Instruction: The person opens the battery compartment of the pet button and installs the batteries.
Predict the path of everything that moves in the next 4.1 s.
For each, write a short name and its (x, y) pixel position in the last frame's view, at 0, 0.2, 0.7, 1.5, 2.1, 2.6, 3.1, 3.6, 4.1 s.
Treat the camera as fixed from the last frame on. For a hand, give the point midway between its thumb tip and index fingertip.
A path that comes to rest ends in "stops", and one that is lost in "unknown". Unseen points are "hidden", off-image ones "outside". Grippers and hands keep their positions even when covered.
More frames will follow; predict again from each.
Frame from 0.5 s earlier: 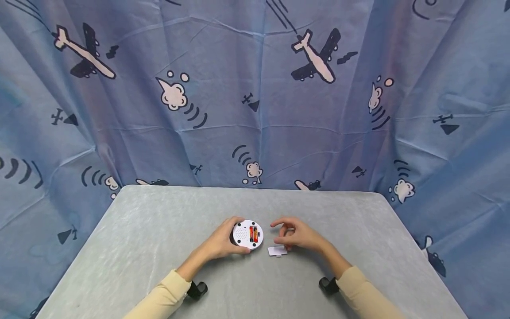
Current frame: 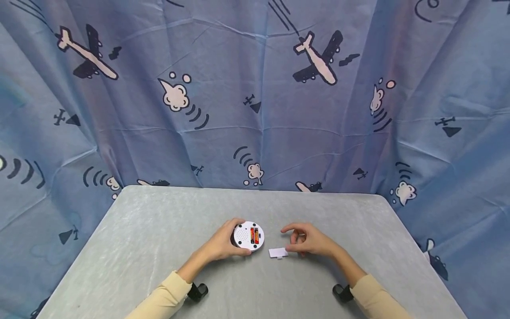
white battery cover: (278, 253) (278, 253) (278, 253) (278, 252) (279, 252) (280, 250) (278, 242) (268, 235) (259, 233)
right hand: (293, 241) (294, 244) (292, 251) (291, 253) (292, 253) (294, 250) (292, 243) (282, 236) (273, 233)

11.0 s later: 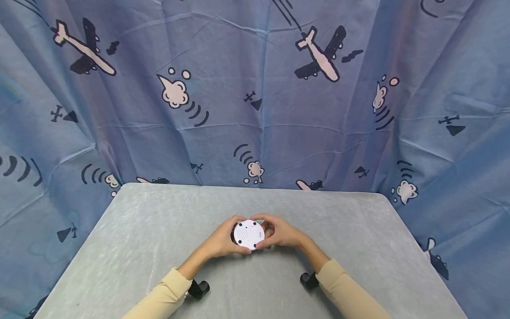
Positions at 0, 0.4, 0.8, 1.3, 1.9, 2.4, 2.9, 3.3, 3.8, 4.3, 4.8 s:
round blue and white pet button: (249, 235) (251, 234) (253, 230) (256, 228) (255, 228) (254, 227) (256, 227) (257, 231) stops
left hand: (258, 235) (258, 233) (260, 229) (260, 224) (261, 226) (263, 226) (265, 226) (265, 230) (265, 233) (265, 233) (264, 230)

